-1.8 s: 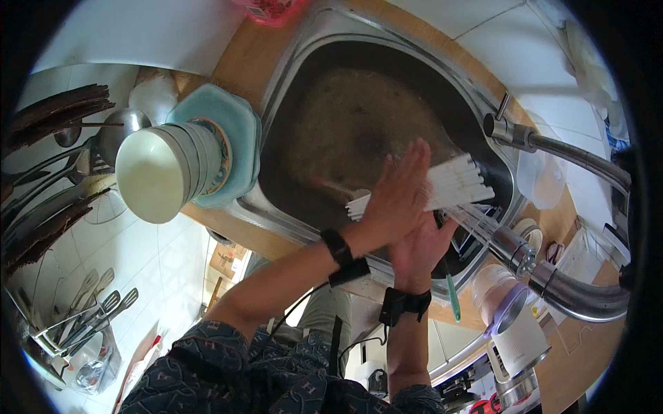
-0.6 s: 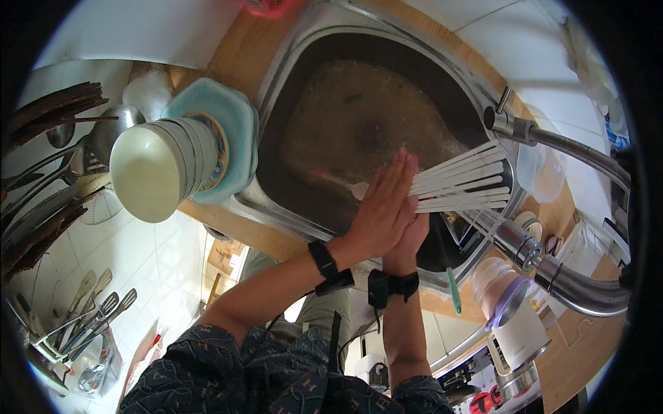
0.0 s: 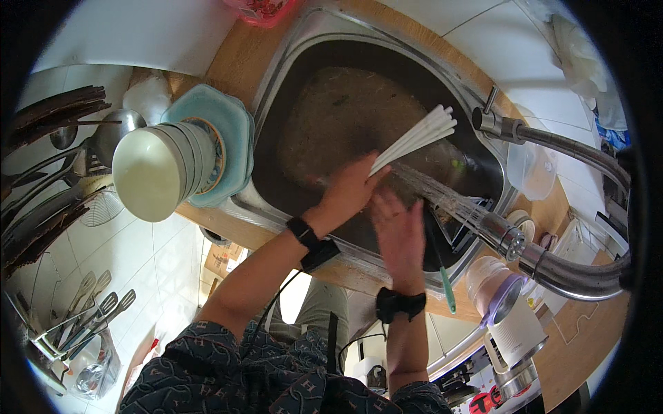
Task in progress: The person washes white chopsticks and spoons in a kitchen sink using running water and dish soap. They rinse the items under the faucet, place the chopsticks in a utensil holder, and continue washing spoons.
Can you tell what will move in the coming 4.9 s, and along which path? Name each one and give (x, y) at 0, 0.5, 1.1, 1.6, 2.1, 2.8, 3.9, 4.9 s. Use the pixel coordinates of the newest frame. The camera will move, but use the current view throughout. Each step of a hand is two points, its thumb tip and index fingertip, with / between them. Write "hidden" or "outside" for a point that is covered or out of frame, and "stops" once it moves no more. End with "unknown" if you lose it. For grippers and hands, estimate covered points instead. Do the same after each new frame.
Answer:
bundle of white chopsticks: (399, 148) (360, 188) (384, 178) (367, 216) (398, 126) outside (419, 175) (411, 187)
metal faucet lever: (490, 99) (490, 99) (502, 108) (496, 101) stops
left hand: (389, 171)/(378, 167) (396, 196)/(390, 191) (407, 186)/(390, 189) (403, 196)/(378, 205) (370, 140)/(344, 49) unknown
right hand: (415, 202)/(383, 189) (414, 180)/(408, 151) (512, 111)/(494, 82) (416, 202)/(421, 164) (370, 112)/(367, 120) outside (436, 189)/(406, 163) (432, 197)/(415, 171)

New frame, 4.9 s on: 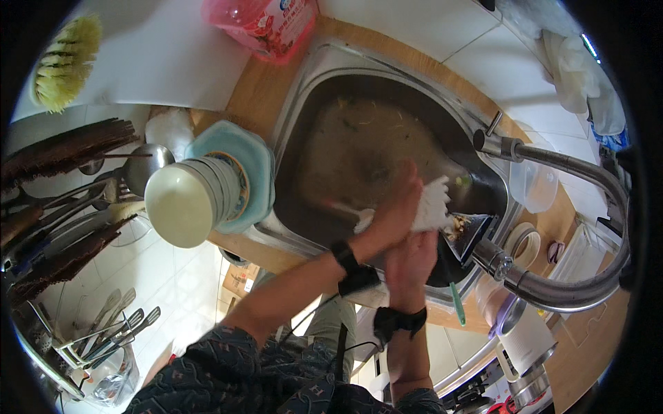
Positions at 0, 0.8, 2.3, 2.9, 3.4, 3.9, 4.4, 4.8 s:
bundle of white chopsticks: (420, 209) (401, 218) (424, 217) (419, 215) (406, 228) (413, 237) (430, 225) (429, 208)
left hand: (424, 201)/(416, 172) (426, 227)/(442, 214) (416, 219)/(415, 179) (423, 211)/(415, 174) (421, 213)/(420, 174) (354, 189)/(377, 191) (408, 199)/(399, 165) (414, 212)/(409, 178)
right hand: (439, 218)/(423, 194) (456, 213)/(437, 200) (441, 217)/(425, 189) (435, 223)/(425, 202) (460, 243)/(424, 205) (478, 219)/(458, 238) (452, 237)/(416, 194) (437, 217)/(417, 188)

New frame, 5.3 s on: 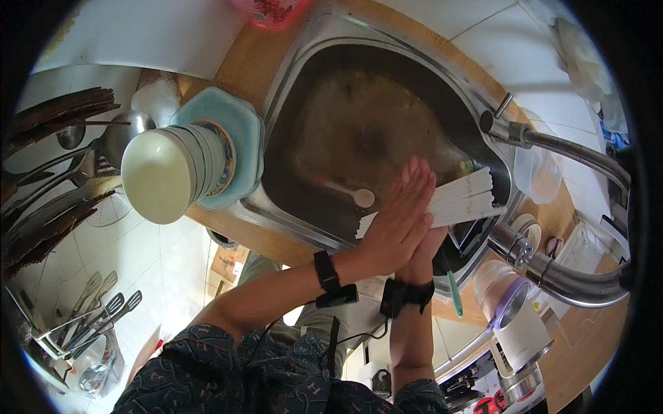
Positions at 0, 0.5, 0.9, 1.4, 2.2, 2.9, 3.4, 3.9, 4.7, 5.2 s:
bundle of white chopsticks: (439, 206) (426, 190) (423, 218) (438, 191) (397, 144) (414, 214) (389, 194) (373, 211) (396, 208) (388, 175)
left hand: (426, 197)/(427, 159) (414, 188)/(405, 148) (358, 169)/(376, 167) (402, 180)/(394, 139) (369, 178)/(366, 167) (443, 219)/(437, 197) (427, 189)/(419, 149) (425, 164)/(386, 128) (400, 162)/(413, 173) (376, 142)/(397, 156)
right hand: (435, 207)/(416, 180) (437, 206)/(416, 180) (482, 204)/(457, 223) (445, 207)/(410, 164) (453, 200)/(419, 170) (460, 192)/(418, 148) (464, 179)/(427, 147) (435, 191)/(411, 162) (454, 194)/(414, 201) (424, 159)/(399, 149)

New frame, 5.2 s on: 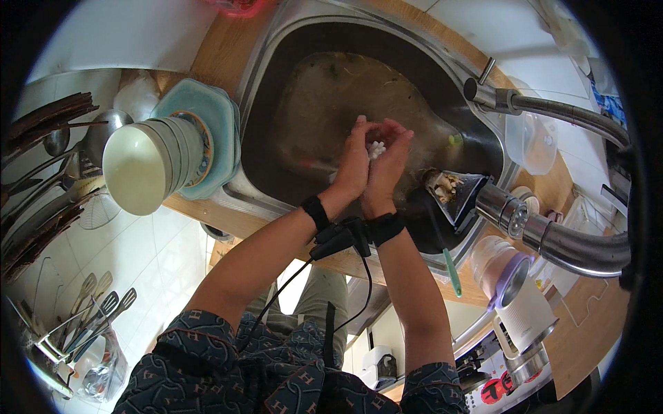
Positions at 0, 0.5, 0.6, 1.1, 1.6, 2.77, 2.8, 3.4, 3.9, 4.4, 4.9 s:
bundle of white chopsticks: (373, 152) (390, 146) (396, 162) (405, 171) (395, 191) (412, 169) (415, 165) (408, 161) (432, 181) (416, 149) (363, 112)
left hand: (357, 119)/(382, 132) (367, 133)/(379, 137) (378, 139)/(390, 145) (400, 157)/(385, 123) (419, 186)/(413, 145) (401, 157)/(389, 117) (405, 161)/(393, 118) (403, 165)/(399, 121) (361, 153)/(386, 150) (405, 166)/(388, 117) (370, 139)/(368, 131)
right hand: (409, 133)/(383, 125) (381, 126)/(377, 132) (424, 130)/(413, 137) (438, 168)/(398, 138) (417, 185)/(408, 155) (423, 178)/(405, 155) (426, 180)/(408, 155) (435, 179)/(397, 141) (429, 168)/(408, 179) (423, 170)/(388, 149) (412, 168)/(371, 146)

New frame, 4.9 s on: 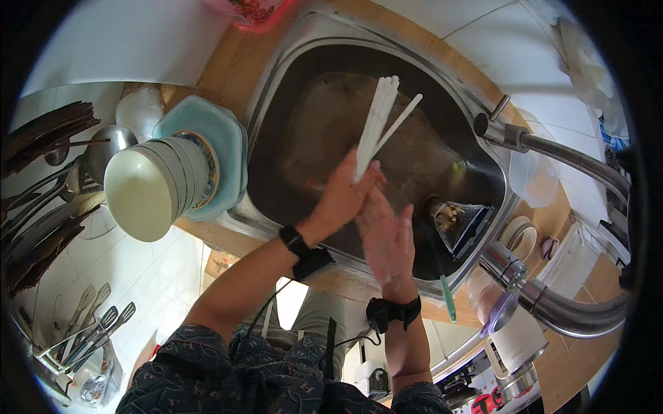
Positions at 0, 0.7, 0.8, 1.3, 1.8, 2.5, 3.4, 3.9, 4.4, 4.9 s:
bundle of white chopsticks: (371, 140) (375, 194) (379, 200) (385, 202) (411, 208) (379, 181) (396, 181) (406, 184) (411, 197) (412, 193)
left hand: (377, 168)/(375, 158) (403, 200)/(391, 195) (405, 208)/(394, 202) (410, 213)/(404, 201) (430, 215)/(432, 198) (427, 172)/(416, 131) (340, 172)/(352, 174) (415, 167)/(397, 140) (420, 181)/(406, 152) (423, 180)/(415, 148)
right hand: (418, 203)/(377, 176) (485, 119)/(495, 121) (489, 108)/(497, 120) (472, 135)/(473, 119) (442, 185)/(403, 155) (452, 184)/(414, 156) (436, 150)/(423, 164) (448, 182)/(410, 153) (424, 195)/(410, 177) (446, 195)/(418, 168)

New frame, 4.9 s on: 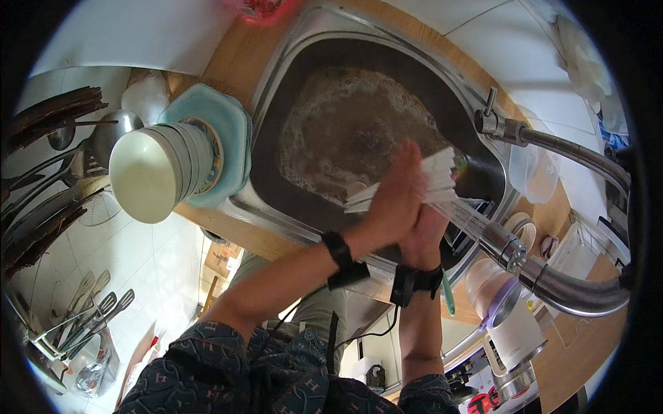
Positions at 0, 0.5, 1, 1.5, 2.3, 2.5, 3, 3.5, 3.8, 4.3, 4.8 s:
bundle of white chopsticks: (412, 184) (407, 171) (407, 160) (424, 172) (419, 183) (416, 182) (409, 183) (411, 186) (414, 184) (419, 166) (420, 168)
left hand: (424, 171)/(416, 141) (368, 165)/(374, 135) (348, 144)/(361, 146) (411, 155)/(402, 135) (411, 183)/(406, 156) (408, 188)/(401, 158) (408, 184)/(401, 151) (341, 159)/(360, 154) (352, 164)/(349, 145) (407, 175)/(396, 145) (407, 182)/(403, 150)
right hand: (446, 187)/(419, 159) (454, 157)/(442, 167) (446, 144)/(439, 150) (443, 183)/(413, 151) (424, 188)/(407, 168) (420, 188)/(401, 169) (433, 189)/(400, 165) (435, 177)/(429, 162) (402, 178)/(393, 160) (420, 194)/(403, 170) (418, 194)/(396, 173)

